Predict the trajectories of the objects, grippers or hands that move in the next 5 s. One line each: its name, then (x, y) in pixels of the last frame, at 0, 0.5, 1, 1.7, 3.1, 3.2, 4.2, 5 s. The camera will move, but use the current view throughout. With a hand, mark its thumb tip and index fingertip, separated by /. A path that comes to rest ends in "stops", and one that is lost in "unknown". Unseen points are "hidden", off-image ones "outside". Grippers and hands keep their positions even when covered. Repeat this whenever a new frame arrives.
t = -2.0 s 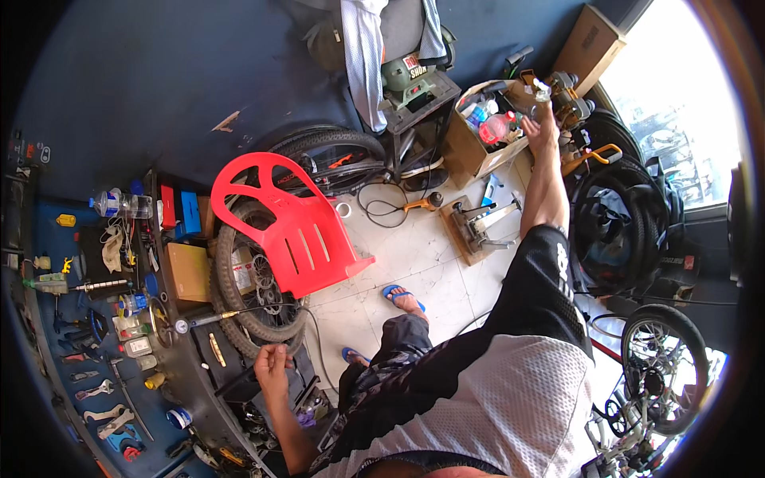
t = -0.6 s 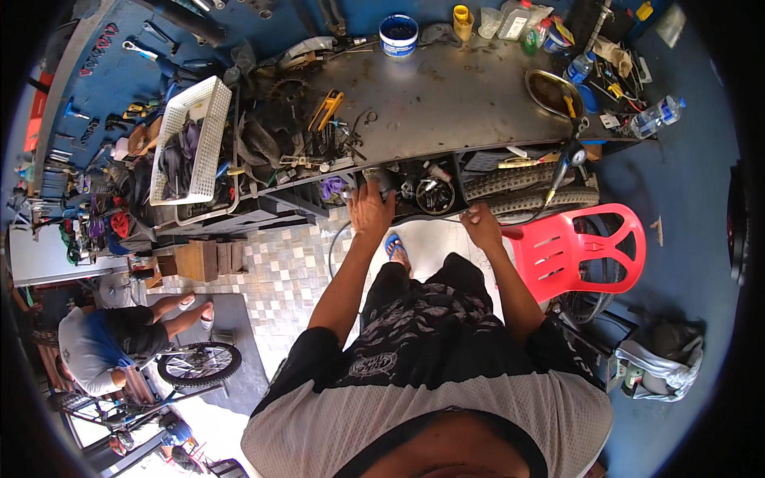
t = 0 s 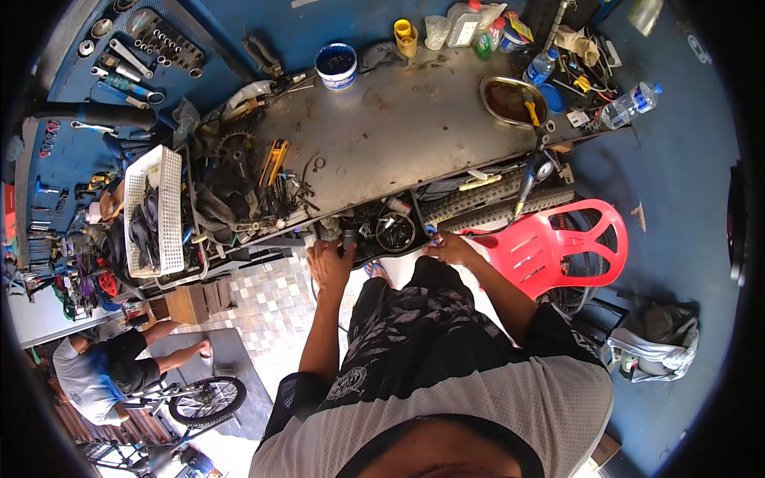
dark grey rag: (381, 55) (381, 55) (381, 55) (381, 55) (422, 125) (423, 126) (425, 135) (425, 135)
white and blue grease tub: (337, 67) (337, 67) (337, 67) (337, 67) (337, 73) (337, 70) (453, 65) (408, 65)
round blue lid: (551, 98) (551, 98) (551, 98) (551, 98) (551, 98) (551, 98) (549, 105) (552, 81)
left hand: (352, 243)/(337, 241) (346, 274)/(354, 271) (339, 248)/(344, 245) (335, 221)/(342, 241) (351, 102)/(301, 83) (356, 91)/(303, 73) (469, 81)/(432, 40) (427, 80)/(388, 53)
right hand: (424, 251)/(432, 245) (427, 247)/(420, 245) (421, 220)/(417, 221) (425, 225)/(422, 216) (434, 140)/(442, 117) (438, 143)/(448, 119) (563, 124)/(561, 119) (572, 91)/(571, 88)

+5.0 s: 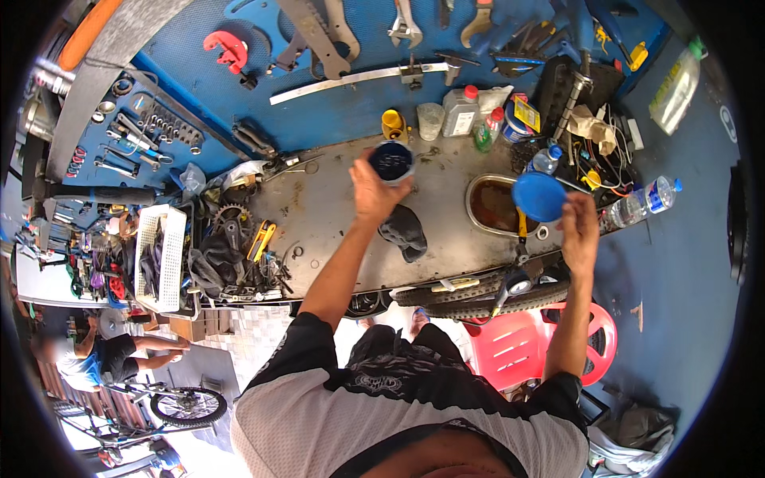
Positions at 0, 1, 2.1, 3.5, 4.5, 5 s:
dark grey rag: (404, 231) (404, 231) (399, 220) (294, 192) (321, 223) (271, 267)
white and blue grease tub: (391, 164) (351, 149) stops
round blue lid: (539, 196) (349, 141) stops
left hand: (410, 179)/(371, 149) (318, 180)/(318, 172) (157, 250)/(155, 246) (208, 313)/(210, 308) (212, 326)/(215, 323) (220, 304)/(222, 298)
right hand: (565, 206)/(565, 200) (380, 133)/(386, 132) (402, 233)/(405, 212) (303, 204)/(304, 195) (352, 237)/(342, 221) (301, 260)/(296, 242)

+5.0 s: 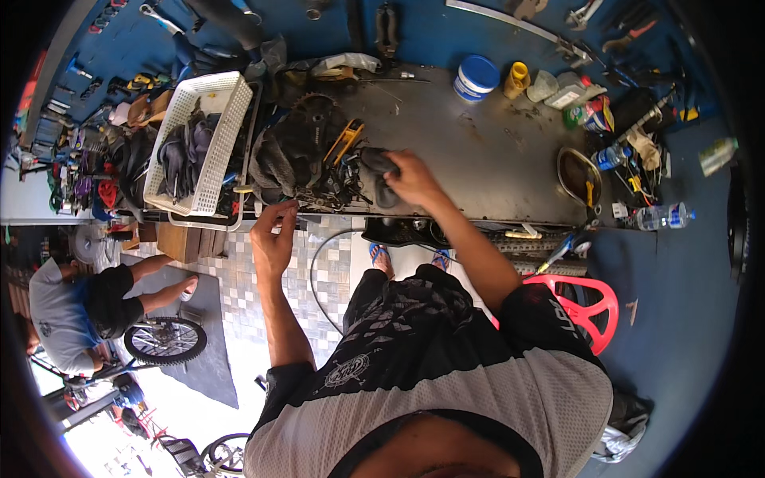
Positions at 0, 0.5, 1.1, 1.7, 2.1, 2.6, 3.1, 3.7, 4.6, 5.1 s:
dark grey rag: (379, 171) (392, 175) (504, 115) (478, 123) (522, 186) (642, 200) (646, 226) stops
oval metal pan with yellow brush: (578, 177) (578, 177) (578, 177) (578, 177) (578, 177) (579, 179) (566, 174) (534, 155) (466, 140) (434, 136)
small blue-capped water bottle: (612, 157) (612, 157) (612, 157) (612, 157) (612, 157) (612, 157) (612, 157) (612, 157) (608, 148) (595, 122)
left hand: (290, 210)/(291, 203) (277, 211)/(280, 205) (328, 179)/(328, 173) (376, 159)/(378, 155) (510, 153)/(509, 149) (542, 154)/(538, 155) (530, 156)/(525, 157) (490, 144)/(484, 144) (411, 137)/(410, 139) (379, 136)/(382, 137)
right hand: (392, 175)/(389, 154) (392, 204)/(389, 193) (500, 139)/(495, 126) (459, 148)/(458, 145) (513, 208)/(500, 195) (618, 211)/(622, 198) (586, 212)/(592, 203) (604, 193)/(604, 190) (596, 145)/(609, 136) (584, 125)/(599, 114)

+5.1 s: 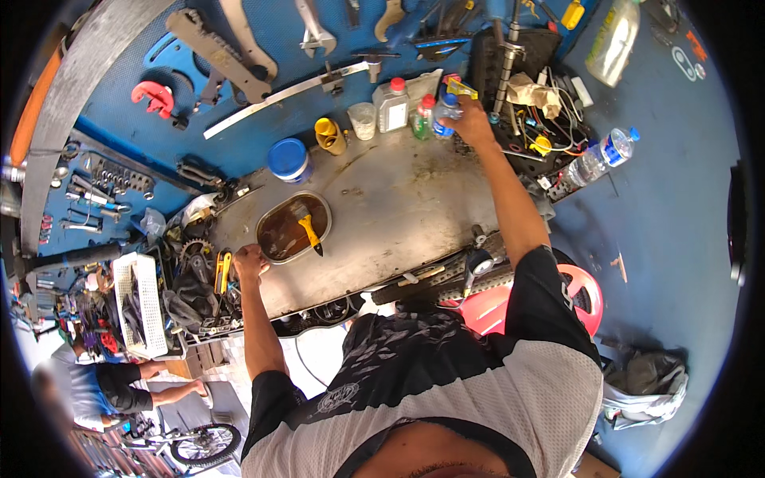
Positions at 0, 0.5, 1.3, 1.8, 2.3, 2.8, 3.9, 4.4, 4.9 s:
dark grey rag: (541, 206) (516, 189) (520, 192) (335, 195) (394, 153) (478, 186) stops
oval metal pan with yellow brush: (293, 227) (278, 223) (252, 222) stops
bicycle chain: (472, 146) (472, 146) (472, 146) (472, 146) (472, 146) (472, 146) (468, 142) (462, 150) (406, 172)
left hand: (256, 247)/(259, 246) (246, 236)/(245, 236) (222, 234)/(219, 241) (234, 234)/(233, 236) (270, 244)/(270, 244) (344, 216)/(341, 212) (336, 240)/(334, 236) (345, 237)/(341, 234) (368, 197)/(359, 171)
right hand: (442, 123)/(458, 97) (510, 163)/(527, 144) (530, 201)/(530, 186) (355, 214)/(341, 199) (401, 166)/(395, 156) (471, 171)/(482, 155) (462, 160)/(469, 145) (464, 159)/(468, 147) (427, 146)/(428, 136)

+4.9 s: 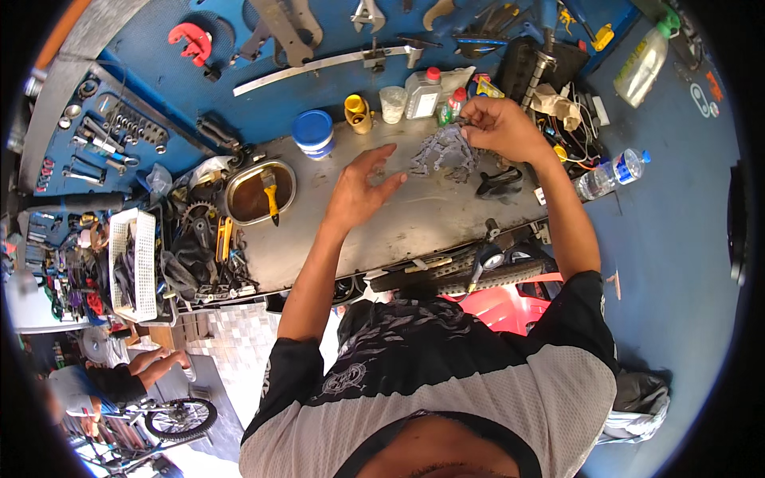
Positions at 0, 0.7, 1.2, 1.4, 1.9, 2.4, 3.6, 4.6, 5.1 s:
bicycle chain: (443, 153) (234, 196) (114, 249) (114, 234) hidden hidden hidden hidden hidden
left hand: (396, 176)/(389, 149) (237, 269)/(235, 246) (227, 333)/(224, 324) (220, 337)/(216, 328) (235, 297)/(235, 286) (295, 267)/(292, 272) (248, 325)/(247, 320) (293, 293)/(295, 281) (439, 185)/(436, 173)
right hand: (462, 134)/(463, 125) (238, 159)/(241, 153) (106, 233)/(106, 220) (113, 231)/(111, 220) (275, 180)/(280, 167) (462, 180)/(477, 170) (185, 292)/(187, 290) (471, 186)/(480, 168) (507, 207)/(517, 187)

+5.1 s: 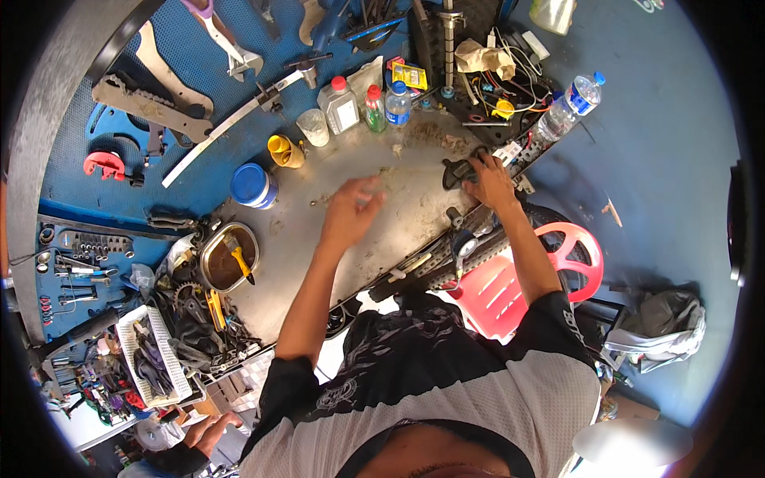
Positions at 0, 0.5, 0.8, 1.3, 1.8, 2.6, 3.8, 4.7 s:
dark grey rag: (461, 171) (459, 169) (459, 169) (459, 169) (459, 169) (457, 170) (457, 145) (356, 140)
small blue-capped water bottle: (398, 105) (397, 106) (392, 106) (377, 144) (237, 166) (229, 170) stops
small green bottle with red cap: (374, 110) (374, 112) (373, 100) (349, 146) (202, 206) (224, 200) stops
left hand: (382, 196)/(376, 183) (385, 142)/(370, 124) (389, 121)/(360, 92) (361, 150)/(342, 128) (216, 203)/(197, 199) (225, 225)/(202, 219) (358, 213)/(352, 200) (339, 272)/(332, 261)
right hand: (469, 182)/(473, 158) (400, 133)/(413, 110) (387, 125)/(400, 104) (386, 164)/(382, 135) (249, 185)/(252, 147) (447, 163)/(452, 136) (466, 153)/(470, 137) (374, 147)/(355, 138)

